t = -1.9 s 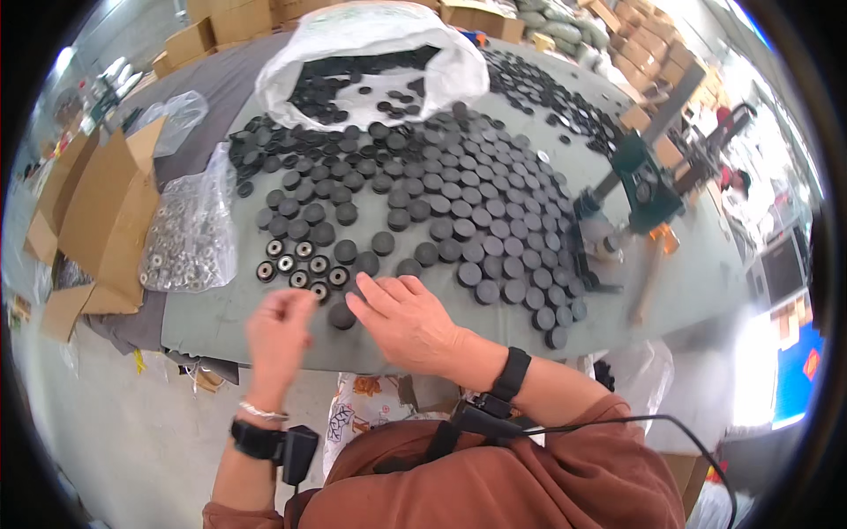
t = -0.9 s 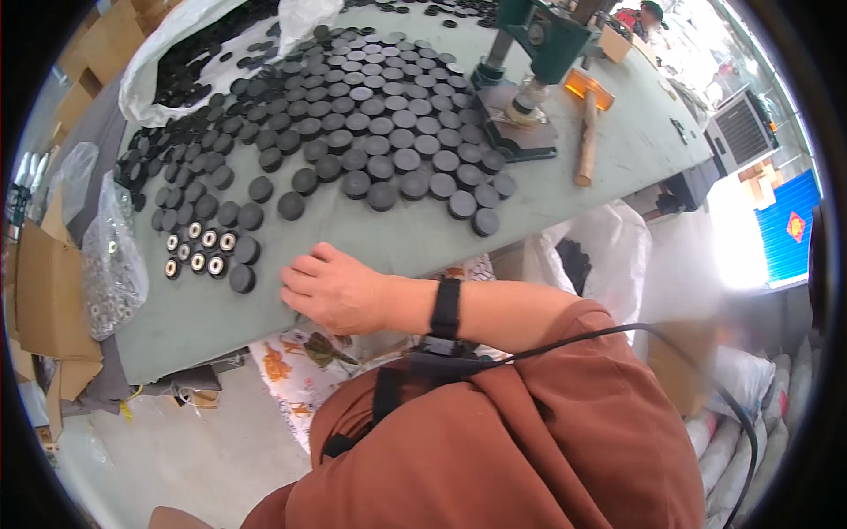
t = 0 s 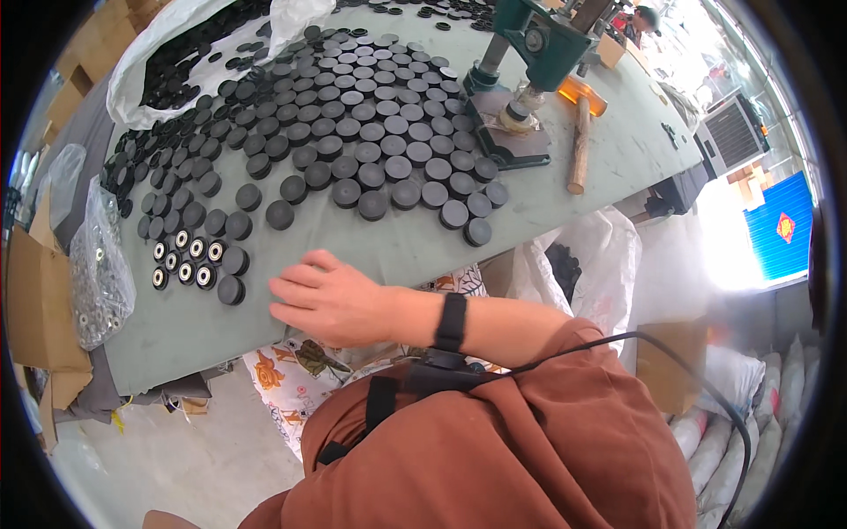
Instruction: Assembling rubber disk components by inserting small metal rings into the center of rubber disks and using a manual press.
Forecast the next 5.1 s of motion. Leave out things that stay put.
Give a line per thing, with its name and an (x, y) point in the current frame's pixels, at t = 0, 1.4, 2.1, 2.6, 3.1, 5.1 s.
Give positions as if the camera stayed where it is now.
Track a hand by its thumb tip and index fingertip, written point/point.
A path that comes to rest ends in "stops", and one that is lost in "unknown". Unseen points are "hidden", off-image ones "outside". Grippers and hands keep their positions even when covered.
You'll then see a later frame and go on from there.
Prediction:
white woven sack: (212, 53) (212, 53) (182, 36) stops
group of black capped wheels: (474, 210) (398, 184) hidden hidden hidden hidden
handful of black caps: hidden hidden (129, 91) (147, 87) (142, 107) hidden
right hand: (305, 324)/(286, 310) (385, 211)/(424, 154) (266, 51)/(274, 49) (159, 96)/(170, 70) (188, 104)/(188, 98) (182, 114)/(189, 104)

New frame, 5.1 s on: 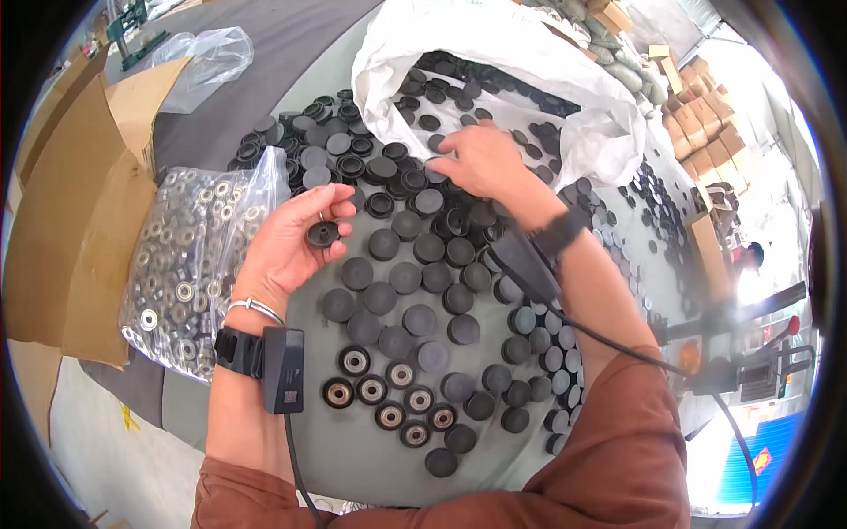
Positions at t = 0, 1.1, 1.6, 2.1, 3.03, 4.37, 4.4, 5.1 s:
black round cap: hidden (463, 337) (420, 385) (417, 388) (424, 394) stops
black round cap: hidden (330, 196) (331, 196) (368, 221) (449, 421) (447, 414) stops
black round cap: (322, 234) (312, 236) (313, 236) (331, 268) (327, 271) (384, 366) (389, 384) (406, 458)
left hand: (326, 188)/(346, 195) (329, 186)/(351, 190) (330, 184)/(351, 184) (366, 214)/(382, 224) (367, 217)/(381, 222) (358, 264)/(422, 288) (363, 285)/(427, 308) (405, 432)/(407, 416)
right hand: (436, 160)/(445, 152) (468, 356)/(467, 336) (441, 415)/(426, 393) (437, 425)/(427, 402) (467, 433)/(466, 422) (458, 434)/(453, 413) (457, 432)/(455, 413) (431, 439)/(426, 424)

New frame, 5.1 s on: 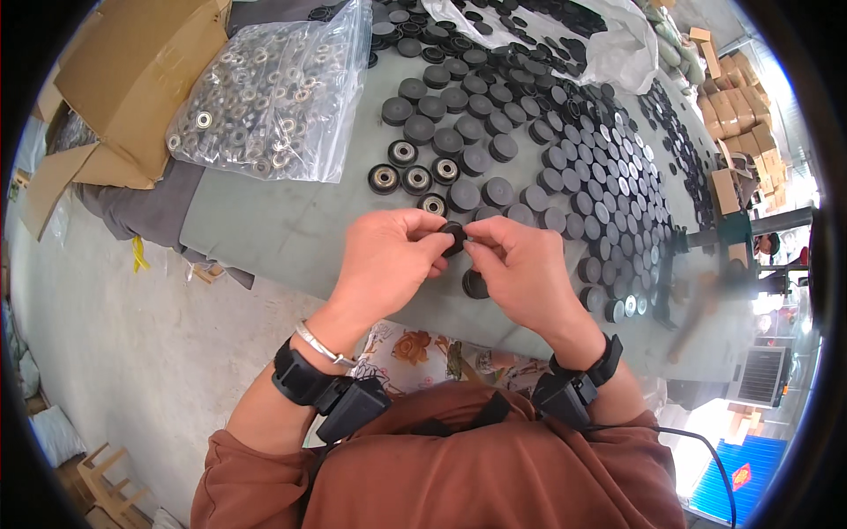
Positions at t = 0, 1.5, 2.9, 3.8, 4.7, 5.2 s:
white woven sack: (549, 36) (549, 36) (549, 36) (549, 36) (549, 36) outside
left hand: (446, 235)/(447, 227) (438, 229)/(427, 238) (434, 240)/(428, 248) (408, 224)/(404, 233) (400, 226)/(398, 236) (406, 229)/(403, 236)
right hand: (472, 247)/(467, 233) (456, 284)/(451, 252) (520, 68)/(529, 63) (548, 110)/(556, 95) (579, 86)/(585, 94) (572, 62)/(570, 58)

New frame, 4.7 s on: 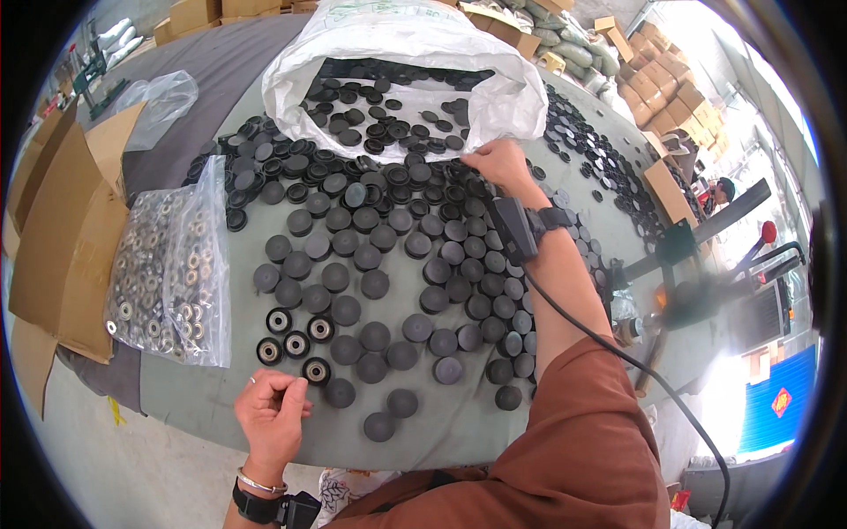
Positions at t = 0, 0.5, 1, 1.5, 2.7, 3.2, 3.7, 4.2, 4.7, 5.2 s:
black round cap: hidden hidden hidden hidden hidden (263, 430) (319, 351) (319, 362) (322, 373) (322, 373)
black round cap: hidden hidden hidden hidden hidden hidden (254, 391) (255, 395) (279, 390) (271, 343)
black round cap: hidden hidden hidden hidden hidden hidden (256, 398) (258, 401) (281, 396) (273, 416)
black round cap: hidden hidden hidden hidden hidden hidden (246, 413) (249, 414) (270, 412) (266, 427)
left hand: (299, 381)/(300, 390) (305, 383)/(304, 390) (314, 385)/(311, 392) (313, 387)/(309, 393) (257, 367)/(278, 375) (250, 383)/(275, 366) (230, 378)/(244, 380) (233, 380)/(246, 382) (250, 374)/(266, 371) (250, 387)/(266, 392)
right hand: (467, 156)/(477, 160) (453, 132)/(453, 125) (417, 121)/(420, 114) (413, 129)/(421, 124) (392, 114)/(403, 101) (283, 432)/(249, 410) (335, 357)/(318, 339) (341, 389)/(327, 364) (324, 391)/(303, 361) (289, 339)/(283, 333)

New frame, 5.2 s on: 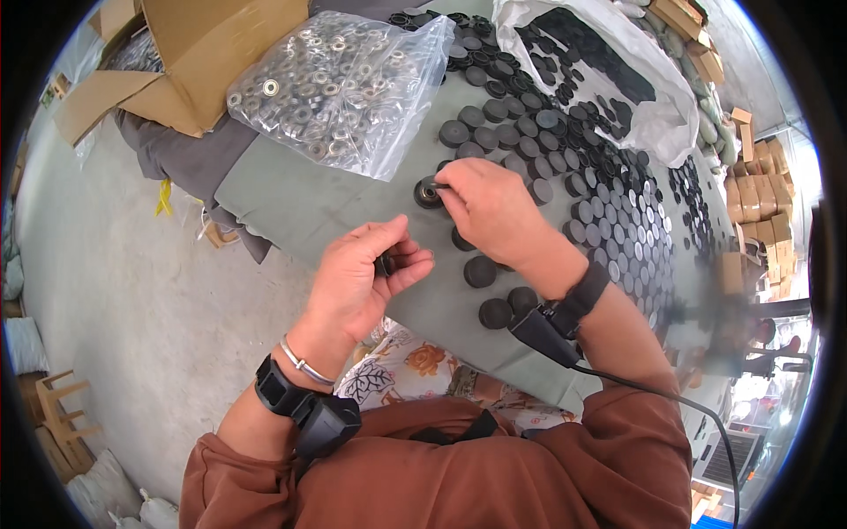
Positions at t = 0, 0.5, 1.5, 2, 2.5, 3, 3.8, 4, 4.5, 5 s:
black round cap: (388, 261) (388, 259) (464, 223) (450, 168) (446, 170) (490, 173) hidden hidden hidden hidden
black round cap: (380, 267) (377, 267) (395, 270) (385, 269) (376, 253) (391, 223) (462, 206) (463, 198) (464, 202) (458, 211)
left hand: (394, 216)/(402, 231) (390, 215)/(400, 231) (399, 227)/(432, 230) (393, 225)/(421, 229) (373, 206)/(411, 214) (411, 220)/(415, 206) (443, 238)/(438, 207) (464, 237)/(461, 206) (461, 240)/(460, 207) (458, 249)/(454, 212)
right hand: (449, 195)/(449, 185) (447, 225)/(440, 214) (464, 242)/(466, 223) (456, 183)/(459, 179) (457, 191)/(455, 185) (498, 222)/(496, 212) (469, 201)/(468, 194) (464, 199)/(466, 196) (460, 201)/(466, 201) (457, 210)/(465, 207)

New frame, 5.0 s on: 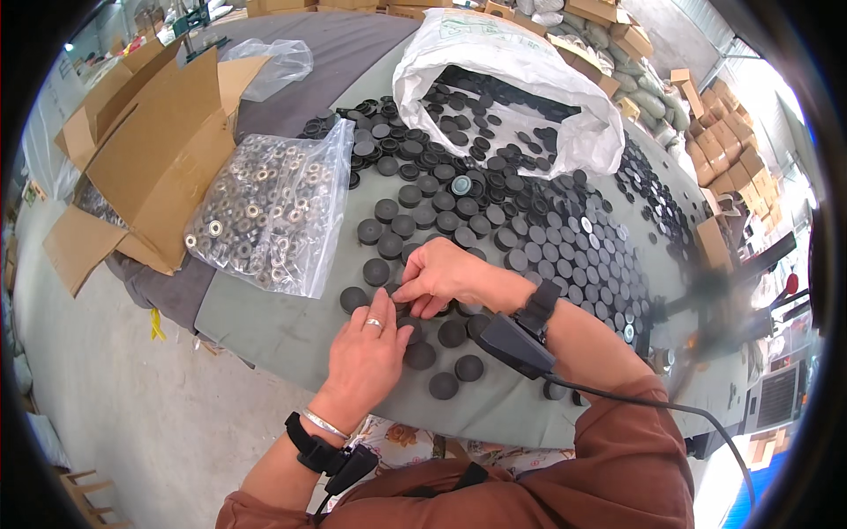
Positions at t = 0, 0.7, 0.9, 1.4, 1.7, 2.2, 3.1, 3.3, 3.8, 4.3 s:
left hand: (405, 330)/(392, 300) (390, 309)/(390, 283) (387, 309)/(394, 282) (377, 321)/(389, 294) (379, 323)/(392, 291) (385, 333)/(394, 295) (392, 299)/(394, 279) (386, 302)/(388, 279) (388, 295)/(394, 274) (326, 231)/(323, 231)
right hand: (396, 296)/(405, 290) (404, 279)/(409, 277) (403, 285)/(403, 288) (396, 284)/(402, 281) (399, 285)/(408, 286) (394, 293)/(409, 291) (428, 281)/(431, 278) (437, 293)/(439, 290) (499, 285)/(504, 279) (561, 152)/(557, 150)

